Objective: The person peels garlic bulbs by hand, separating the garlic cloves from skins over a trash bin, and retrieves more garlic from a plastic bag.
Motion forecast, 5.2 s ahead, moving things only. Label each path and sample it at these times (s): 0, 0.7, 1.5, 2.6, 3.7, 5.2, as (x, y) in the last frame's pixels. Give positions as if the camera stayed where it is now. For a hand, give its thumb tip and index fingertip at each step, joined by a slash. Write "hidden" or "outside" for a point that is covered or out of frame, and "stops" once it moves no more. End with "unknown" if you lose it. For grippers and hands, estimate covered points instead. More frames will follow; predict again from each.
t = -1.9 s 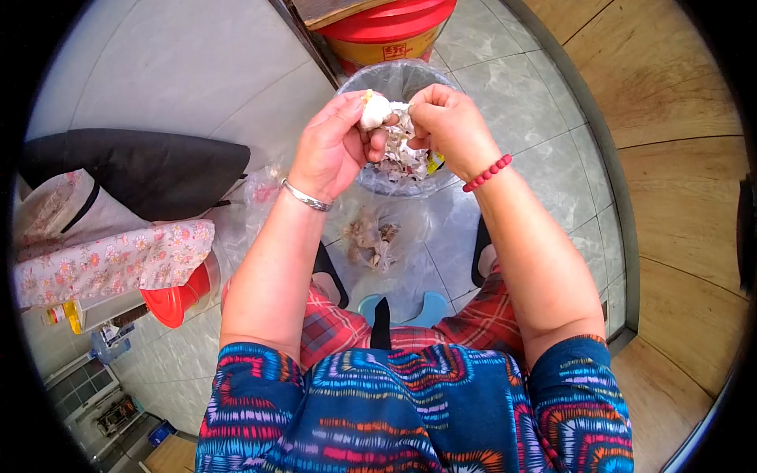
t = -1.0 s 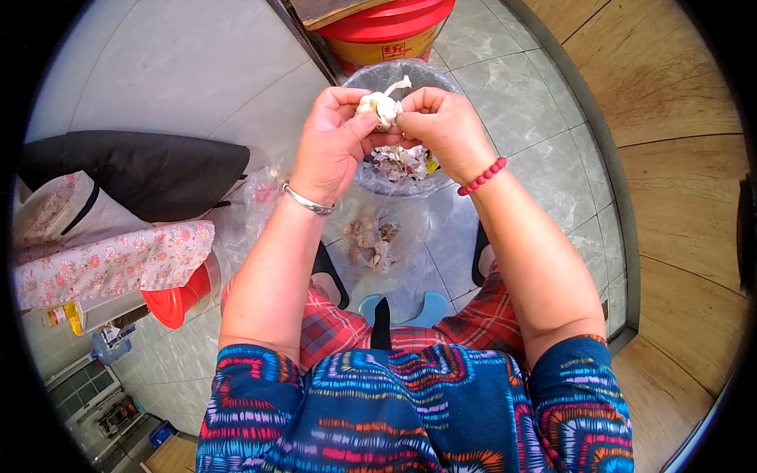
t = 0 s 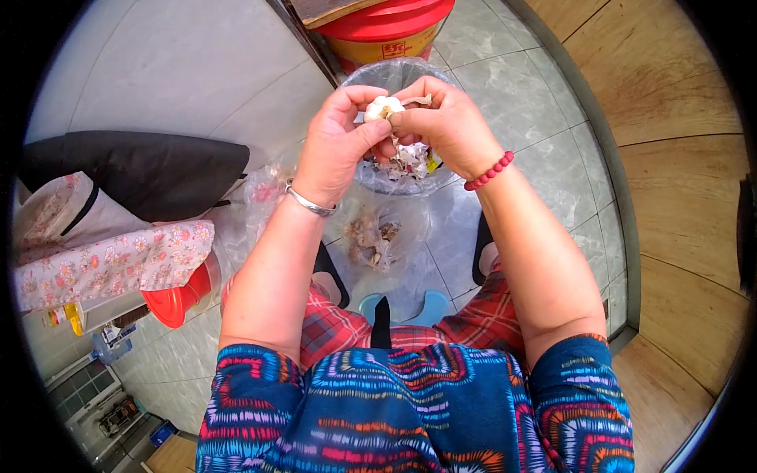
right hand: (393, 117)/(396, 106) (398, 111)/(399, 104) (401, 106)/(403, 112) (400, 103)/(399, 107) (398, 118)/(398, 112) (394, 108)/(398, 115)

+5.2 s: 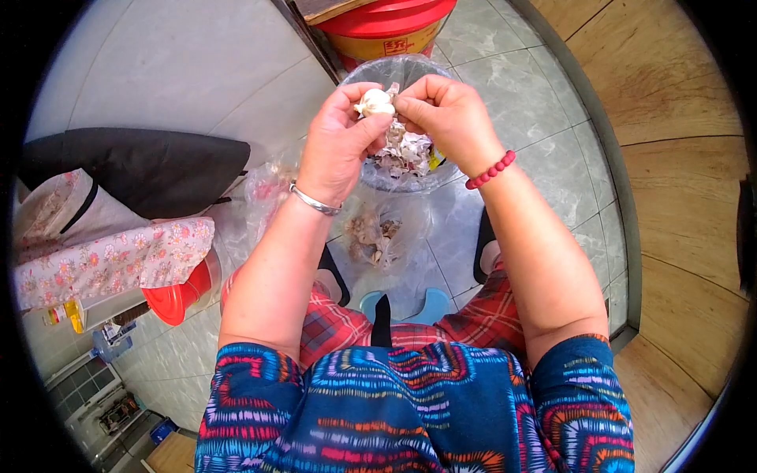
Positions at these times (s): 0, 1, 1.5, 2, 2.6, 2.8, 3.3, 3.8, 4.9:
white garlic bulb: (375, 104) (375, 107) (377, 108) (378, 117) (374, 125) (375, 133) (373, 133) (383, 123) (380, 129)
left hand: (386, 115)/(377, 91) (388, 116)/(385, 91) (390, 122)/(385, 85) (391, 128)/(385, 99) (379, 137)/(385, 100) (381, 144)/(388, 110) (386, 144)/(388, 121) (388, 143)/(390, 110) (379, 143)/(381, 113)
right hand: (396, 104)/(400, 111) (398, 105)/(399, 103) (397, 106)/(400, 110) (390, 121)/(401, 109) (391, 123)/(389, 108) (393, 132)/(387, 118) (400, 126)/(397, 120) (411, 106)/(409, 100) (406, 128)/(405, 121)

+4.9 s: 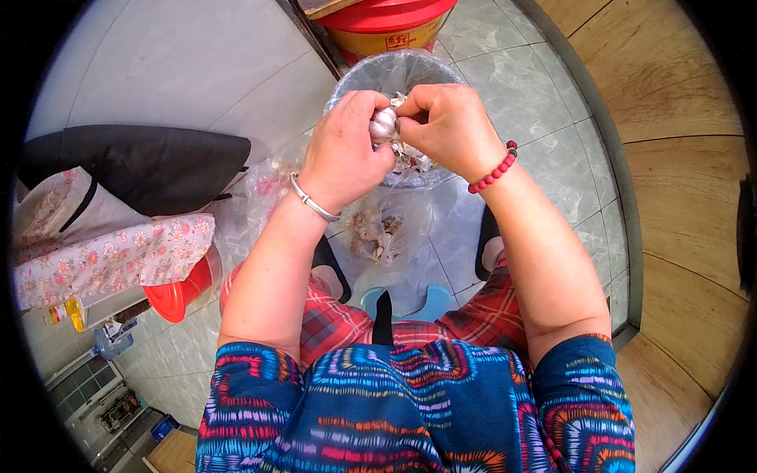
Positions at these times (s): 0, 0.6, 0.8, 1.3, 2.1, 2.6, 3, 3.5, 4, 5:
left hand: (382, 138)/(384, 107) (375, 135)/(386, 101) (377, 132)/(386, 102) (381, 144)/(396, 112) (372, 136)/(386, 100) (379, 131)/(389, 92) (393, 138)/(391, 98) (388, 140)/(385, 98) (387, 150)/(395, 108) (377, 146)/(397, 109)
right hand: (409, 123)/(408, 116) (402, 112)/(404, 110) (397, 118)/(400, 115) (403, 119)/(408, 125) (403, 113)/(403, 112) (415, 91)/(417, 90) (397, 110)/(403, 106) (402, 110)/(402, 114) (401, 115)/(405, 122) (404, 118)/(409, 124)

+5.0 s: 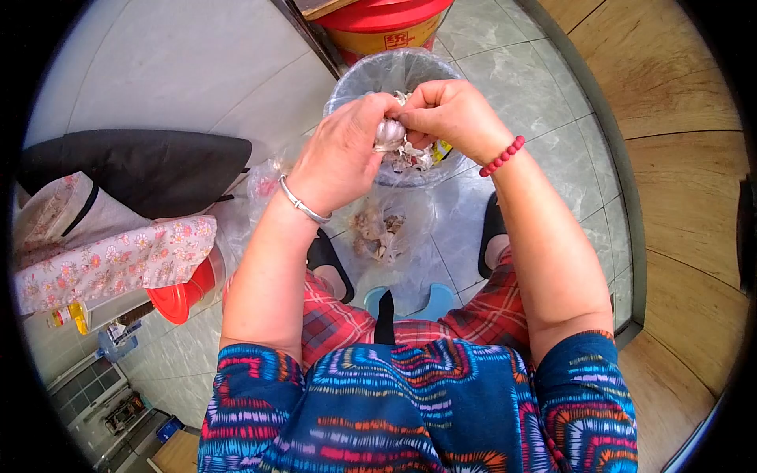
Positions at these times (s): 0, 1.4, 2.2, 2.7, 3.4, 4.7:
white garlic bulb: (389, 132) (380, 120) (370, 103) (379, 107) (375, 103) (381, 106)
left hand: (376, 145)/(395, 108) (382, 142)/(386, 89) (379, 122)/(374, 81) (384, 120)/(380, 88) (365, 102)/(372, 87) (387, 126)/(381, 94)
right hand: (402, 117)/(407, 124) (409, 109)/(406, 106) (396, 101)/(396, 100) (398, 103)/(401, 107) (399, 96)/(395, 91) (398, 96)/(400, 100)

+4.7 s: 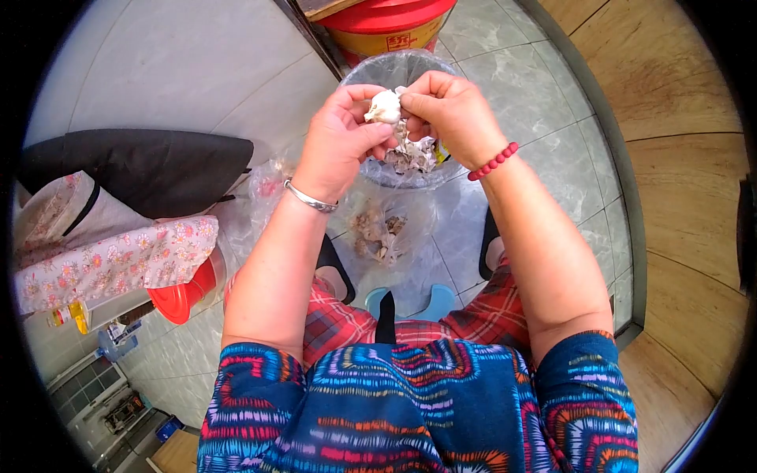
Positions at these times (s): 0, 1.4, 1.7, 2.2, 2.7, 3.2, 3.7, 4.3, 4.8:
white garlic bulb: (384, 108) (291, 143) (321, 214) (298, 175) hidden hidden hidden hidden hidden
brownish garlic bulb: hidden hidden hidden hidden hidden hidden hidden (407, 234) (367, 192)
left hand: (390, 127)/(384, 95) (288, 143)/(300, 133) (326, 204)/(326, 209) (303, 179)/(284, 172) (343, 199)/(337, 205) (392, 236)/(394, 233) (406, 246)/(410, 243) (402, 241)/(401, 236) (358, 214)/(382, 179)
right hand: (401, 98)/(403, 102) (430, 106)/(419, 94) (445, 122)/(435, 111) (456, 135)/(446, 127) (457, 133)/(444, 125) (458, 150)/(445, 141) (461, 150)/(448, 140) (453, 144)/(439, 136) (428, 109)/(415, 102)

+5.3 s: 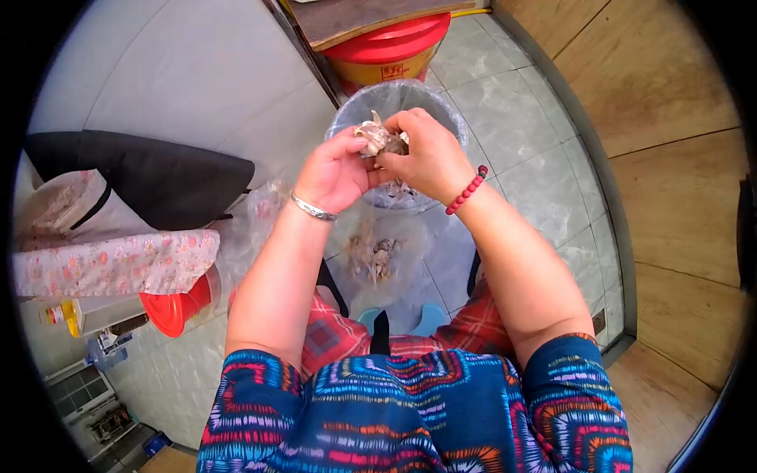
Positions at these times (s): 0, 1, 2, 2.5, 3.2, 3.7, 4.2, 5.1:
brownish garlic bulb: (375, 137) (370, 127) (373, 121) (372, 131) (367, 127) (369, 138) (371, 137) (372, 128)
left hand: (364, 140)/(382, 125) (380, 137)/(373, 110) (371, 133)/(378, 102) (389, 142)/(383, 114) (381, 136)/(376, 113) (384, 154)/(378, 128) (393, 145)/(376, 126) (387, 139)/(379, 114)
right hand: (386, 157)/(391, 130) (385, 131)/(393, 128) (406, 108)/(408, 116) (389, 130)/(395, 129) (385, 128)/(385, 118) (385, 135)/(385, 130) (391, 128)/(393, 125) (392, 121)/(396, 127)

